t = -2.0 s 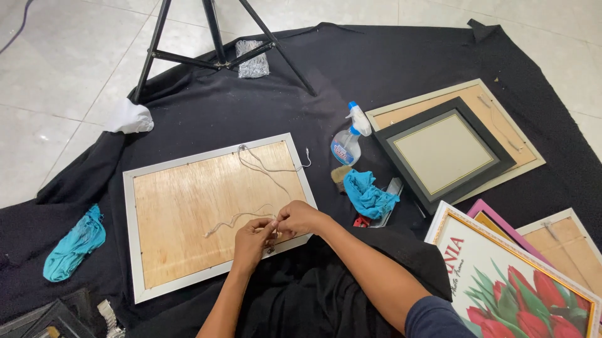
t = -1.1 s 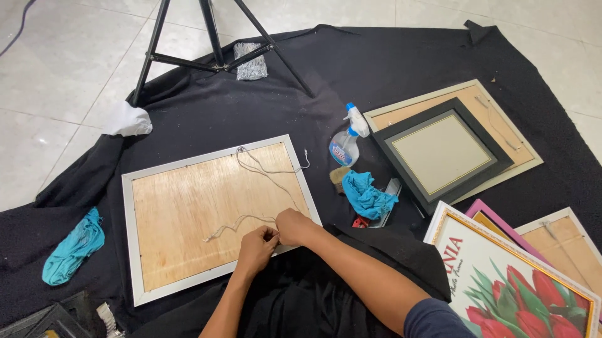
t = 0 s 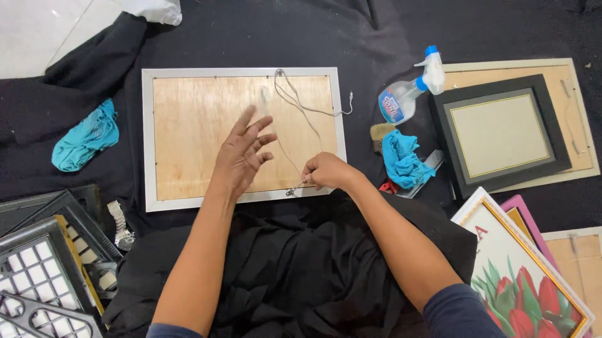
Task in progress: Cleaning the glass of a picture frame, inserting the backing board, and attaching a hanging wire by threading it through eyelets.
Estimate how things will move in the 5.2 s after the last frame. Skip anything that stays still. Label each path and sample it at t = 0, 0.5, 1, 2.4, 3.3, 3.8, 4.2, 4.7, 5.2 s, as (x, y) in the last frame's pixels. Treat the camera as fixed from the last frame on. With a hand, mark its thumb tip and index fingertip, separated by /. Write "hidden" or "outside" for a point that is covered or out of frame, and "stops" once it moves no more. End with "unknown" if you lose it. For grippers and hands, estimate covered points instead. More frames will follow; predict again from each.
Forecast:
thin grey hanging cord: (313, 129) (313, 131) (314, 130) (315, 124) (313, 125) (314, 126) (314, 128) (314, 126) (317, 143)
left hand: (258, 129)/(254, 109) (307, 184)/(304, 179) (306, 175)/(304, 175) (306, 168)/(303, 168) (304, 169)/(303, 171) (304, 166)/(304, 171) (303, 165)/(302, 170) (300, 164)/(301, 166) (301, 194)/(298, 195)
right hand: (305, 178)/(303, 179) (307, 178)/(305, 178) (308, 177)/(304, 173) (308, 169)/(306, 167) (308, 174)/(305, 169) (306, 176)/(304, 168) (307, 174)/(306, 176) (307, 167)/(304, 167) (303, 179)/(305, 180)

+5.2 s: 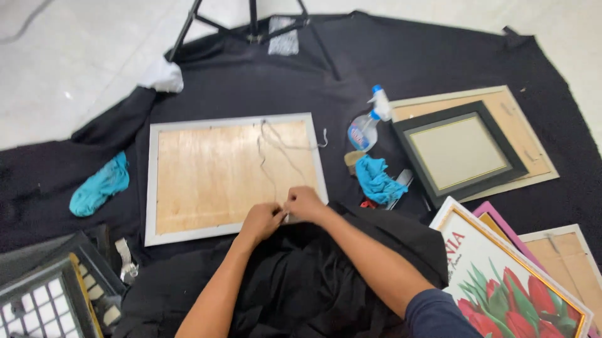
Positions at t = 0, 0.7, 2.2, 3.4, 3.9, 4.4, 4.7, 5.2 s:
left hand: (285, 212)/(283, 216) (283, 219)/(280, 219) (268, 206)/(265, 205) (277, 205)/(278, 202) (275, 201)/(278, 201) (273, 201)/(270, 199) (282, 218)/(282, 217) (289, 224)/(282, 218)
right hand: (287, 203)/(289, 204) (288, 217)/(293, 220) (284, 214)/(287, 217) (284, 216)/(282, 213) (282, 214)/(280, 211) (281, 212)/(282, 212) stops

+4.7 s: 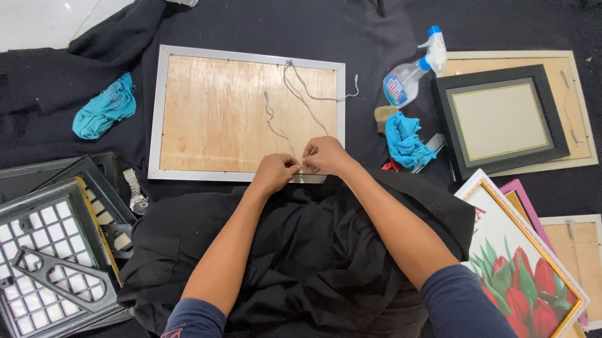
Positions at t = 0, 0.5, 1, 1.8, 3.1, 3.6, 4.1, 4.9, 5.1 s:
thin grey hanging cord: (316, 120) (315, 119) (318, 119) (319, 110) (319, 121) (320, 110) (322, 107) (320, 116) (321, 118)
left hand: (300, 168)/(300, 167) (308, 175)/(300, 168) (308, 173)/(295, 182) (273, 114)/(269, 114) (303, 171)/(297, 172) (293, 140)/(298, 147) (279, 141)/(262, 134) (300, 167)/(299, 165) (299, 167)/(299, 166)

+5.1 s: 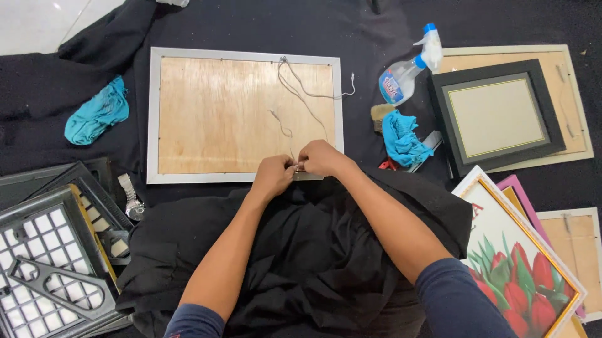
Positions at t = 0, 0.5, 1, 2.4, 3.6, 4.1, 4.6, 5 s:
left hand: (294, 168)/(294, 166) (301, 172)/(293, 175) (288, 140)/(291, 146) (305, 167)/(297, 170) (300, 164)/(299, 163) (298, 165)/(297, 165) (298, 155)/(300, 163) (283, 133)/(290, 142)

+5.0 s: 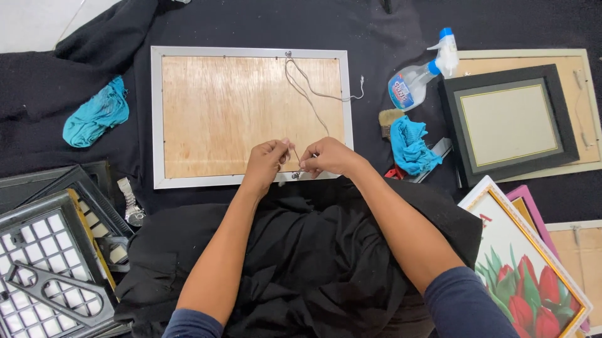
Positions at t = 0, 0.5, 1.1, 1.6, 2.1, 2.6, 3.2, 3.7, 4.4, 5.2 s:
left hand: (287, 141)/(294, 149) (304, 174)/(302, 173) (310, 174)/(302, 176) (296, 163)/(297, 170) (265, 127)/(273, 120) (305, 173)/(303, 172) (310, 177)/(304, 175) (297, 185)/(293, 187) (259, 134)/(252, 122) (313, 184)/(302, 180)
right hand: (303, 165)/(301, 165) (309, 164)/(307, 161) (308, 163)/(310, 167) (308, 170)/(306, 169) (307, 163)/(309, 167) (304, 162)/(306, 161) (311, 167)/(311, 168) (303, 174)/(301, 177) (301, 169)/(303, 172) (314, 171)/(309, 169)

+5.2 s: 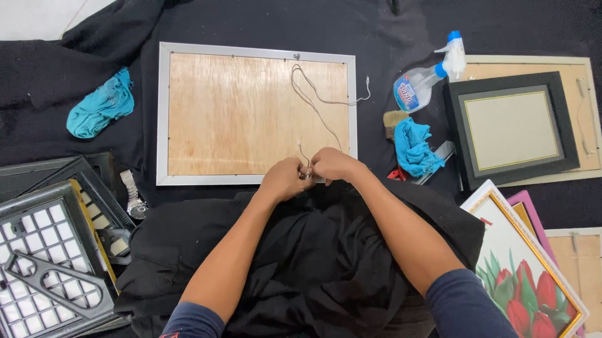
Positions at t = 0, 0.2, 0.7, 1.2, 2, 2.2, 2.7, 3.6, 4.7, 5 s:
left hand: (316, 183)/(306, 178) (313, 180)/(303, 178) (303, 159)/(304, 169) (285, 136)/(292, 133) (307, 174)/(305, 175) (316, 183)/(306, 177) (318, 184)/(304, 188) (298, 142)/(300, 144) (314, 175)/(312, 173) (316, 179)/(307, 174)
right hand: (318, 170)/(313, 168) (316, 171)/(311, 166) (310, 168)/(311, 171) (304, 167)/(305, 169) (319, 171)/(312, 169) (316, 168)/(316, 166) (314, 167)/(312, 170) (312, 167)/(313, 168) (315, 169)/(315, 167) (319, 167)/(315, 163)

